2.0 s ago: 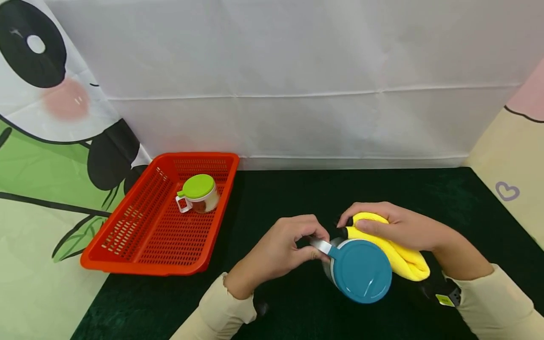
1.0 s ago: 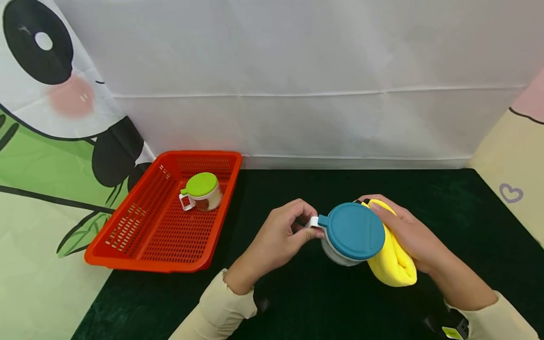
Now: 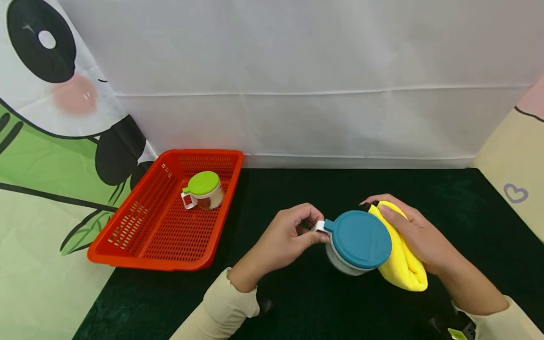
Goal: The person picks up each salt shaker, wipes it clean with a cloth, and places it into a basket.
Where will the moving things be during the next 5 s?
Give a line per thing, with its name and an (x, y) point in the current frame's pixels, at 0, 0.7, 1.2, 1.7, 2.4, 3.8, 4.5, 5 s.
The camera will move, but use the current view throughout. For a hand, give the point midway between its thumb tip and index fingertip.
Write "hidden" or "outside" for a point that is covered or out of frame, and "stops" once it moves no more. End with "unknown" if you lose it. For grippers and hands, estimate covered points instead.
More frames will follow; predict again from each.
salt jar with blue lid: (357, 244) (355, 242) (350, 228) (346, 226) (339, 228) (348, 229) (334, 220) (333, 221)
yellow cloth: (400, 253) (394, 246) (389, 242) (389, 235) (379, 242) (386, 230) (359, 238) (358, 232)
left hand: (320, 233) (320, 232) (316, 224) (314, 221) (314, 222) (318, 224) (315, 220) (315, 218)

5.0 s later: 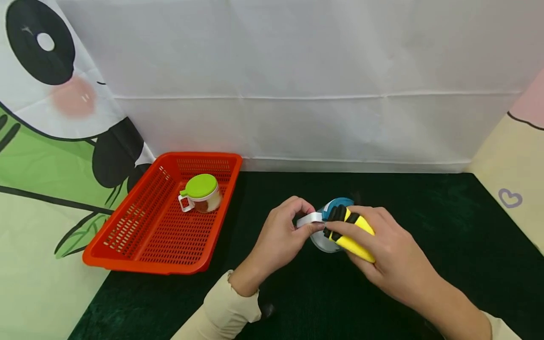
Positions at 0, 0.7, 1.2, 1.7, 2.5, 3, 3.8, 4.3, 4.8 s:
salt jar with blue lid: (330, 225) (341, 226) (340, 226) (338, 224) (334, 221) (333, 222) (329, 223) (334, 224) (330, 218)
yellow cloth: (354, 235) (375, 229) (373, 229) (371, 229) (363, 223) (365, 240) (363, 239) (360, 218) (363, 236)
right hand: (332, 231) (338, 208) (338, 206) (337, 205) (334, 203) (345, 216) (340, 221) (333, 200) (340, 219)

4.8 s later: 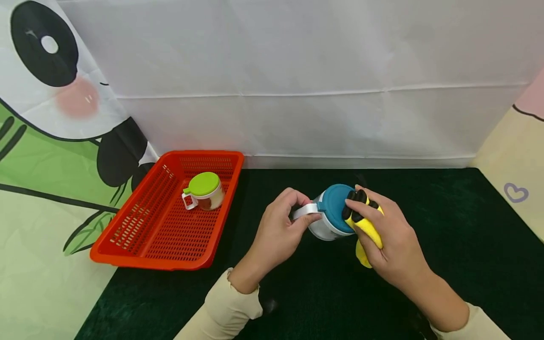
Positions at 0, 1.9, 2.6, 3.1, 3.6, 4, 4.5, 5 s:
salt jar with blue lid: (332, 212) (329, 196) (301, 193) (284, 200) (275, 201) (277, 201) (253, 184) (206, 186)
yellow cloth: (365, 230) hidden (410, 244) (444, 241) (438, 244) (429, 255) (426, 264) (423, 268)
left hand: (308, 212) (295, 195) (269, 193) (253, 198) (243, 199) (245, 199) (220, 186) (177, 189)

